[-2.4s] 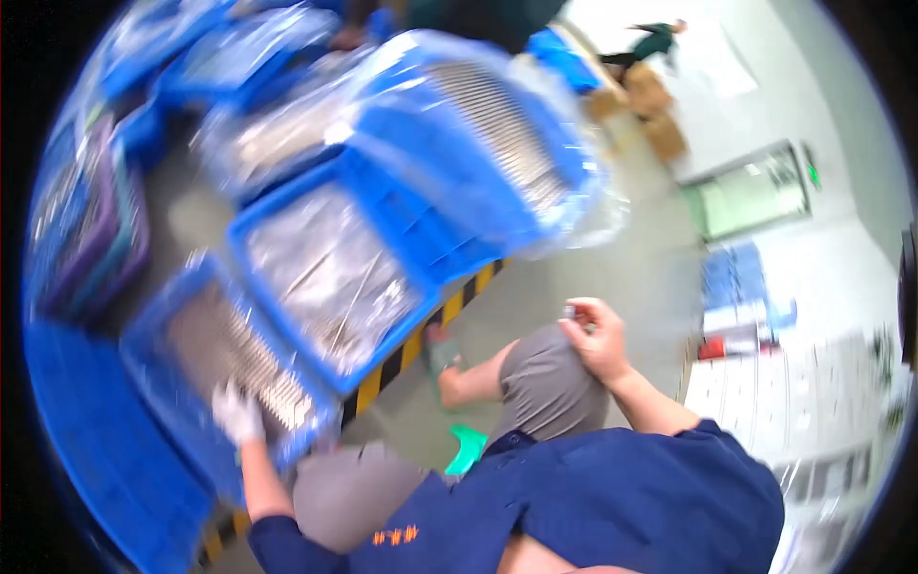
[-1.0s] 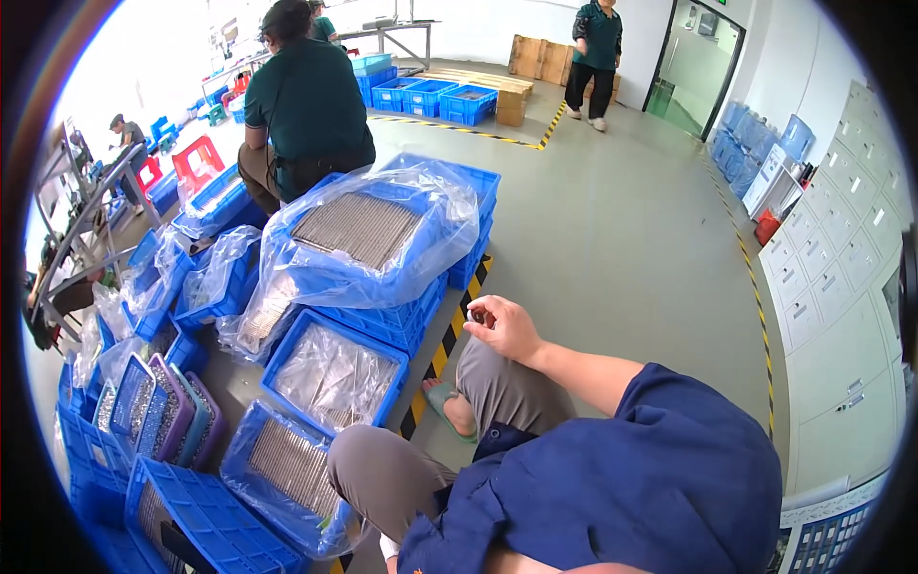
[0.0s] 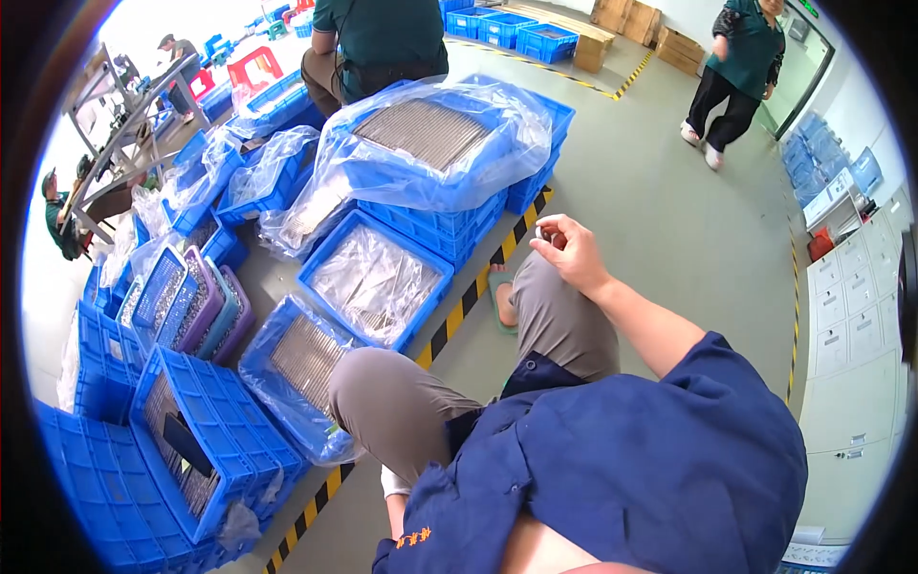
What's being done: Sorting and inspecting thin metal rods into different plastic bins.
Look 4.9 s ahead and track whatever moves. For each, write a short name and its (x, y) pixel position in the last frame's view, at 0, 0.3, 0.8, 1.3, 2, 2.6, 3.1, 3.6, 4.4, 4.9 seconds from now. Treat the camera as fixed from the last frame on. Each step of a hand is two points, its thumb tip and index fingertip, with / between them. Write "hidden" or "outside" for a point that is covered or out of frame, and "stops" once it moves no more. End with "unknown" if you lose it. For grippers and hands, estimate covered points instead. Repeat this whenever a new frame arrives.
small metal ring gauge: (544, 232) (547, 230) (536, 230) (492, 203) (480, 194) (498, 183) (492, 186) stops
left hand: (359, 473)/(372, 464) (359, 465)/(373, 456) (370, 454)/(386, 444) (346, 427)/(362, 419) (466, 152)/(450, 134) (461, 149)/(444, 135) (476, 149)/(453, 127) (480, 150)/(450, 134) (480, 149)/(450, 136) (454, 143)/(442, 132)
right hand: (535, 242)/(542, 227) (540, 234)/(546, 223) (527, 238)/(534, 225) (487, 211)/(490, 201) (474, 203)/(474, 186) (498, 186)/(493, 183) (492, 187)/(487, 186) (492, 184)/(485, 185) unknown

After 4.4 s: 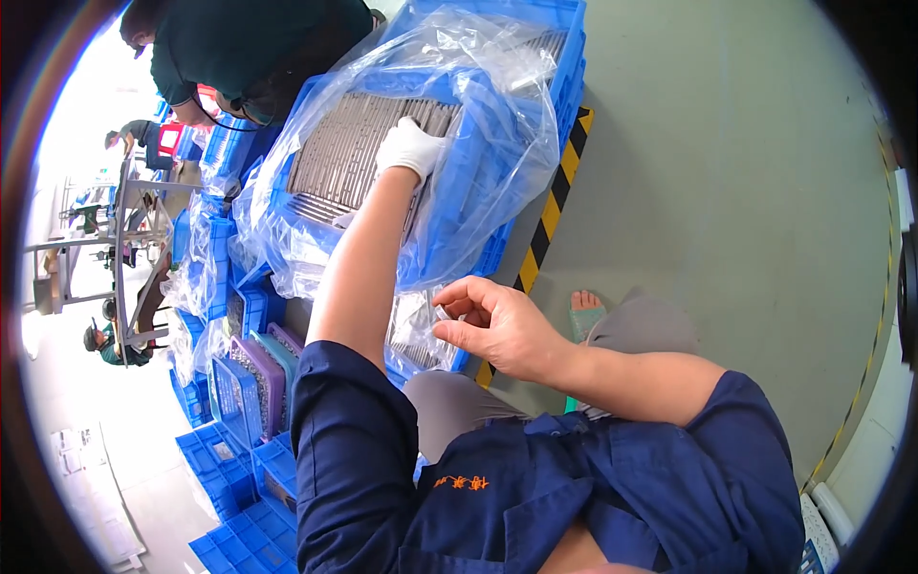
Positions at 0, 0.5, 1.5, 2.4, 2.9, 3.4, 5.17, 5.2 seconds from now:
bundle of thin metal rods: (417, 179) (404, 172) (272, 269) (388, 434) (383, 463) (341, 465) (355, 453) (355, 454)
left hand: (453, 135)/(407, 126) (414, 138)/(393, 124) (188, 270)/(203, 284) (359, 462)/(363, 462) (375, 478)/(379, 483) (388, 485)/(393, 468) (384, 454)/(393, 448) (381, 453)/(388, 448)

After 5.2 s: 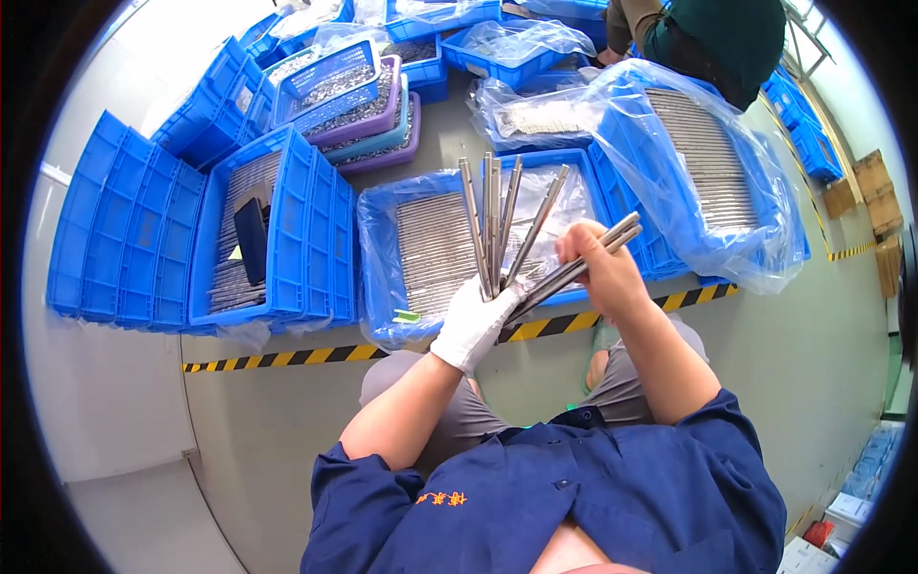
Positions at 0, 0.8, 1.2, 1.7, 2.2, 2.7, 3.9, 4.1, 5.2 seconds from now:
bundle of thin metal rods: (506, 258) (551, 287) (554, 291) (575, 285) (534, 287) (510, 313) (578, 417) (584, 392) (497, 238)
left hand: (519, 288)/(517, 291) (539, 317)/(551, 329) (543, 327)/(567, 330) (558, 339)/(582, 341) (531, 278)/(560, 284) (537, 306)/(544, 308) (602, 437)/(605, 436) (582, 425)/(609, 420) (514, 281)/(515, 285)
right hand: (582, 222)/(573, 254) (576, 227)/(538, 230) (684, 161)/(672, 168) (608, 182)/(579, 200) (527, 326)/(520, 322) (548, 399)/(557, 362) (579, 378)/(549, 386) (603, 321)/(592, 340) (560, 277)/(538, 265)

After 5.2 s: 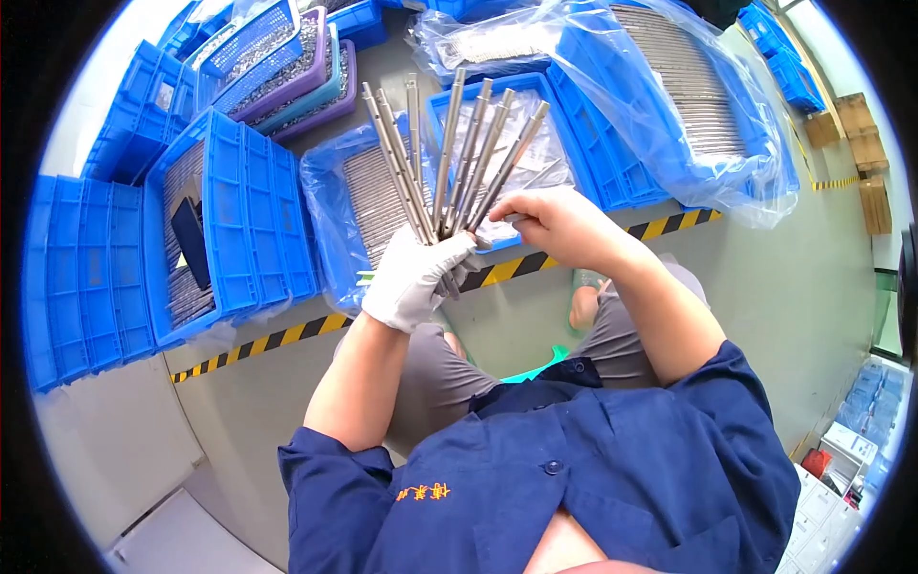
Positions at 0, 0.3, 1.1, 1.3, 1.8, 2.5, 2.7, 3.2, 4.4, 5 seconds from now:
small metal ring gauge: (514, 217) (583, 117) (545, 138) (563, 161) (579, 154) (582, 151) (580, 171) (577, 143) (549, 148) (545, 173)
bundle of thin metal rods: (442, 189) (450, 195) (439, 197) (436, 197) (468, 219) (478, 223) (478, 226) (489, 228) (476, 219) (467, 233)
left hand: (469, 238)/(472, 240) (466, 241)/(477, 253) (464, 239)/(465, 239) (450, 237)/(453, 245) (474, 269)/(476, 262) (480, 274)/(481, 272) (478, 279)/(477, 275) (485, 278)/(478, 268) (476, 264)/(476, 264) (465, 267)/(466, 267)
right hand: (524, 223)/(497, 212) (581, 125)/(560, 98) (550, 152)/(533, 116) (578, 171)/(551, 128) (590, 168)/(561, 143) (591, 168)/(570, 137) (579, 194)/(562, 156) (587, 150)/(564, 131) (560, 173)/(534, 123) (550, 185)/(532, 165)

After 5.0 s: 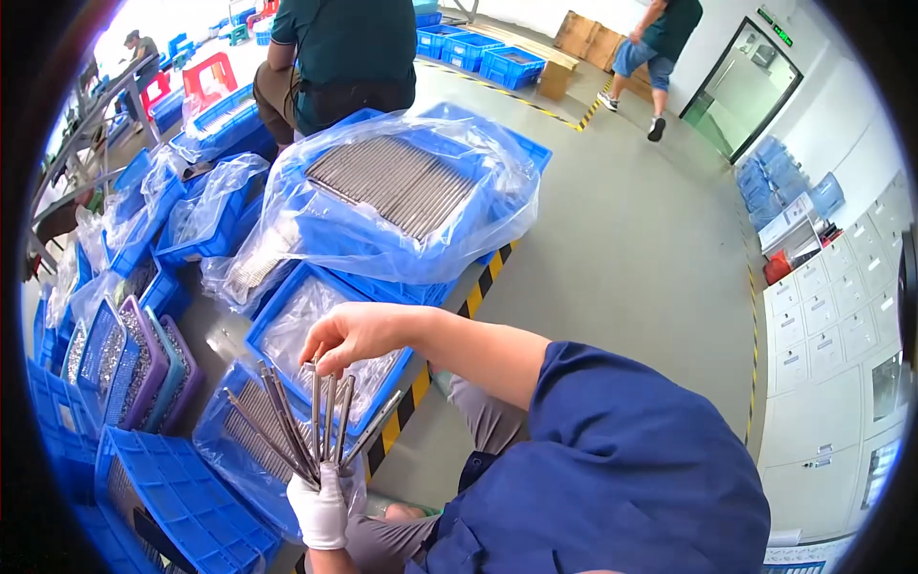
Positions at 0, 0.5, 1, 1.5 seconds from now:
small metal ring gauge: (314, 366) (284, 347) (289, 342) (282, 354)
bundle of thin metal rods: (313, 438) (309, 421) (326, 417) (331, 428)
left hand: (328, 461)/(332, 459) (325, 439)/(341, 444) (337, 423)/(351, 419) (342, 421)/(351, 420)
right hand: (320, 374)/(306, 365) (304, 306)/(295, 338) (301, 324)/(305, 342) (298, 355)/(295, 370)

